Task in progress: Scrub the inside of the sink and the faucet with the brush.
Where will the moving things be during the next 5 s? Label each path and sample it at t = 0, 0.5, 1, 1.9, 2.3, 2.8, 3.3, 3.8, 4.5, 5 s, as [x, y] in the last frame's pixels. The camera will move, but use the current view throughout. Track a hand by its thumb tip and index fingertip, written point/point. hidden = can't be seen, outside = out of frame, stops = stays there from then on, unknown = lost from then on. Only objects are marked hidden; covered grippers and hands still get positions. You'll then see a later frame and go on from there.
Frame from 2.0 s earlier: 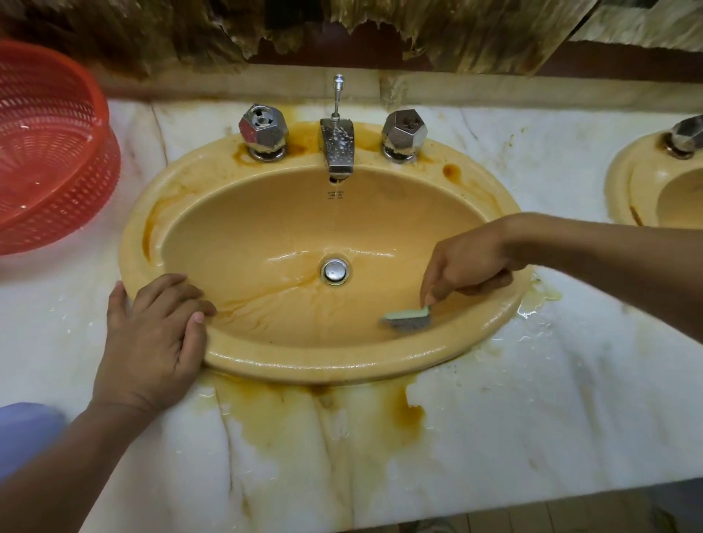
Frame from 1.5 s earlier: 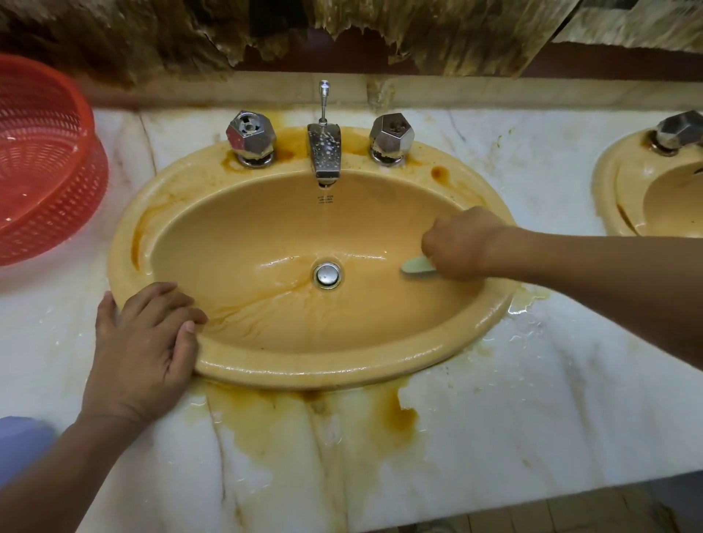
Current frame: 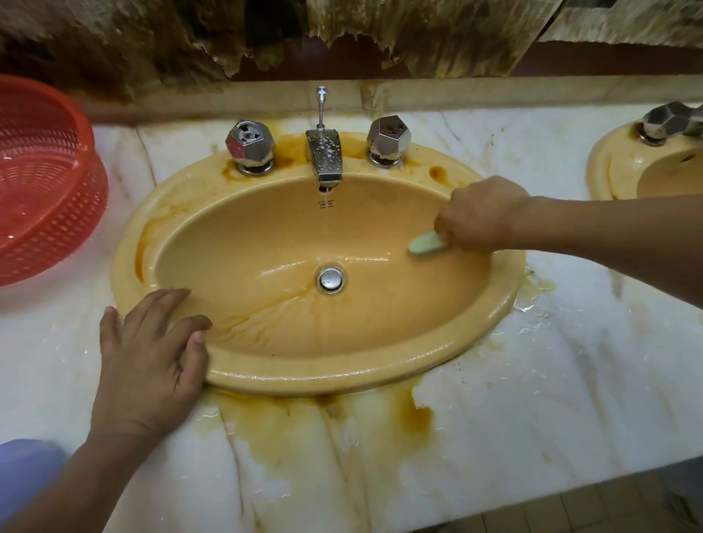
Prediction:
light green scrub brush: [431, 242] [403, 227] [439, 205] [349, 205] [344, 199] [349, 200] [348, 201] [352, 249] [373, 276] [359, 306]
right hand: [451, 233]/[452, 235] [429, 218]/[415, 216] [466, 198]/[456, 191] [389, 204]/[365, 187] [393, 199]/[366, 186] [372, 198]/[362, 184] [377, 204]/[359, 187] [367, 240]/[354, 232] [387, 267]/[381, 272] [368, 293]/[362, 299]

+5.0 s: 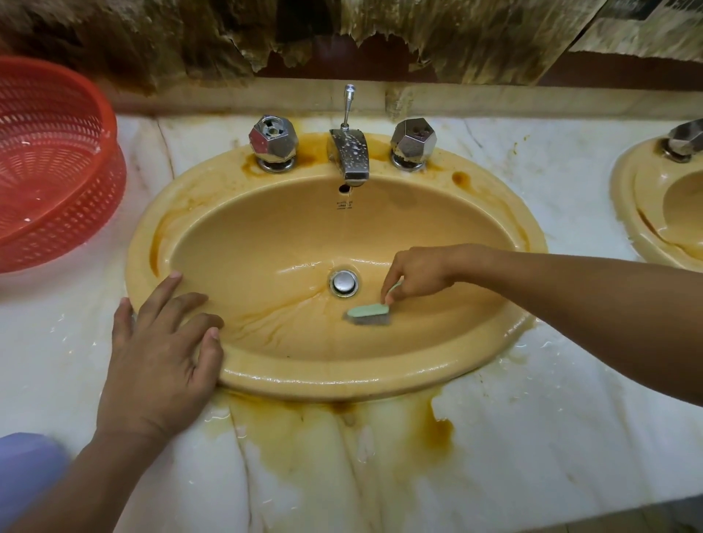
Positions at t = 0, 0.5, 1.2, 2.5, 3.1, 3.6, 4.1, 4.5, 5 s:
light green scrub brush: [375, 311] [416, 330] [462, 315] [401, 301] [422, 321] [383, 231] [387, 184] [341, 291] [308, 318]
left hand: [211, 332]/[221, 335] [209, 331]/[221, 335] [209, 327]/[218, 334] [213, 332]/[219, 334] [208, 332]/[220, 333] [255, 313]/[259, 327] [387, 204]/[398, 223] [327, 292]/[326, 286] [295, 318]/[297, 315]
right hand: [385, 298]/[378, 303] [435, 310]/[428, 316] [478, 288]/[474, 297] [415, 298]/[403, 298] [426, 313]/[419, 317] [415, 275]/[386, 262] [467, 241]/[452, 199] [577, 267]/[582, 239] [567, 262]/[580, 232]

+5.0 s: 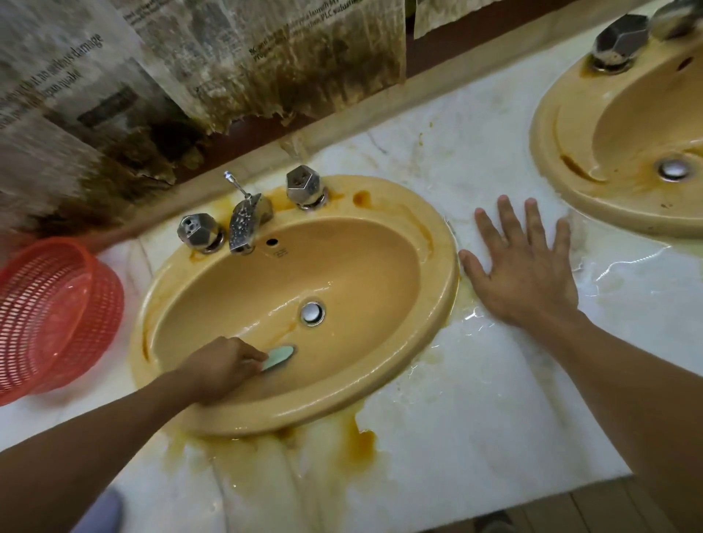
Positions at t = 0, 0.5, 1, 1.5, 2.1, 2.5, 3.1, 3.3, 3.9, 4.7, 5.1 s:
light green scrub brush: [275, 357] [285, 330] [287, 325] [264, 273] [239, 261] [237, 268] [267, 270] [275, 300] [292, 299] [238, 296] [244, 292]
left hand: [259, 362]/[267, 356] [271, 335]/[276, 328] [274, 325]/[276, 325] [237, 295]/[247, 271] [201, 277]/[224, 249] [219, 282]/[224, 269] [248, 284]/[248, 270] [265, 302]/[264, 297] [285, 309]/[281, 299] [214, 291]/[223, 288] [214, 292]/[225, 287]

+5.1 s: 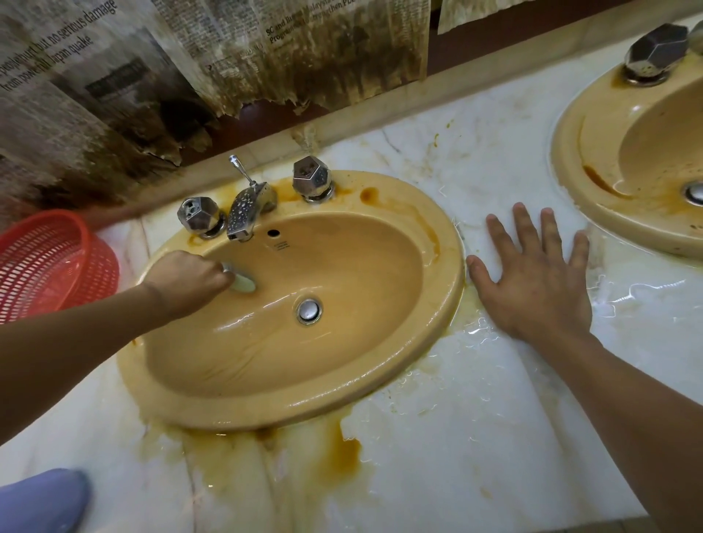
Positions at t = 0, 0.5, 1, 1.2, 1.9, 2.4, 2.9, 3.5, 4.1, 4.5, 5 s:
light green scrub brush: [239, 281] [205, 348] [232, 366] [260, 341] [290, 309] [283, 323] [304, 320] [247, 363] [203, 375] [243, 379] [225, 367]
left hand: [208, 279]/[221, 275] [186, 344]/[187, 341] [213, 369]/[212, 367] [250, 348]/[247, 343] [284, 321]/[280, 321] [276, 333]/[274, 331] [291, 326]/[291, 315] [233, 370]/[230, 364] [187, 372]/[176, 363] [224, 378]/[215, 377] [212, 370]/[203, 362]

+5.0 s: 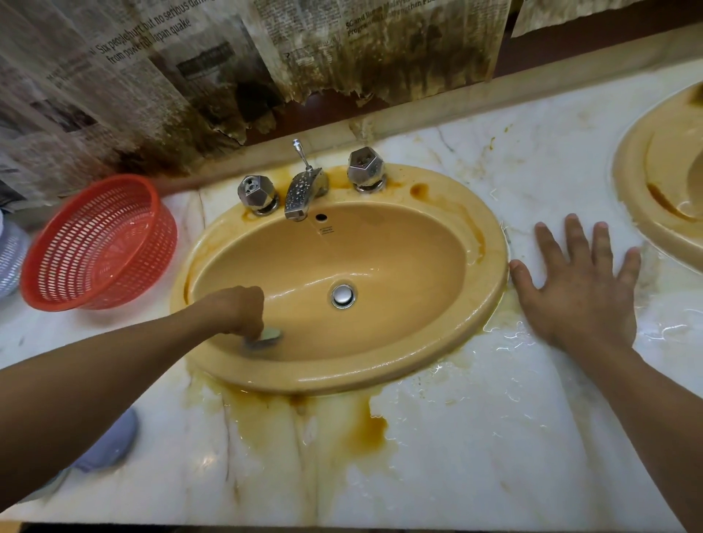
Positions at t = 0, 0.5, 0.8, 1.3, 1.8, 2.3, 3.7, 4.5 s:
light green scrub brush: [265, 335] [280, 341] [289, 339] [420, 308] [423, 277] [232, 315] [289, 286] [288, 236]
left hand: [254, 336]/[246, 328] [274, 342]/[266, 340] [284, 345]/[282, 344] [403, 320]/[397, 324] [418, 292]/[412, 294] [219, 310]/[221, 306] [274, 311]/[278, 291] [298, 290]/[289, 252]
right hand: [522, 261]/[552, 225] [524, 260]/[553, 224] [524, 261]/[552, 225] [524, 259]/[552, 224] [524, 259]/[553, 223] [525, 259]/[553, 224] [529, 249]/[533, 236] [288, 245]/[294, 257]

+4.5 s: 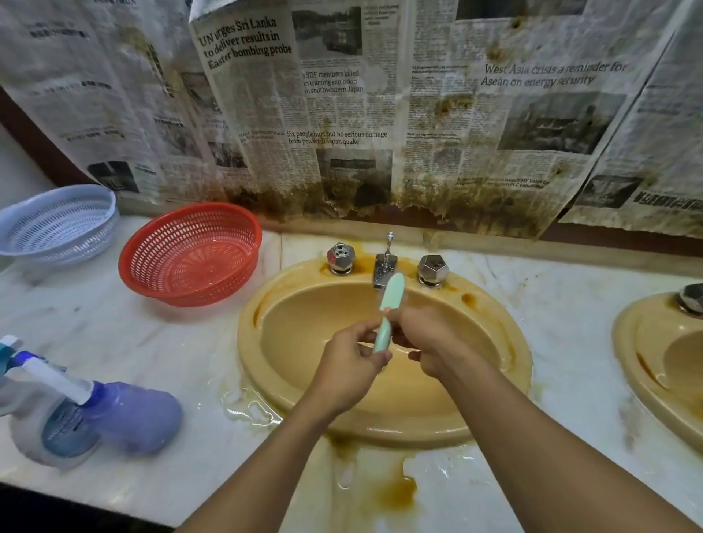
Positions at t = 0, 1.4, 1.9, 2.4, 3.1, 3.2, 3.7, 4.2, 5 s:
light green scrub brush: [389, 306] [386, 258] [384, 252] [401, 253] [389, 252] [380, 256] [400, 255] [382, 283] [402, 262]
left hand: [388, 349]/[388, 318] [251, 372]/[241, 342] stops
right hand: [386, 312]/[382, 322] [399, 250]/[399, 258] [395, 246]/[397, 254] [411, 247]/[414, 253] [400, 243]/[402, 250] [392, 247]/[393, 251] [410, 244]/[411, 250] [397, 273]/[395, 277] [418, 259]/[413, 269]

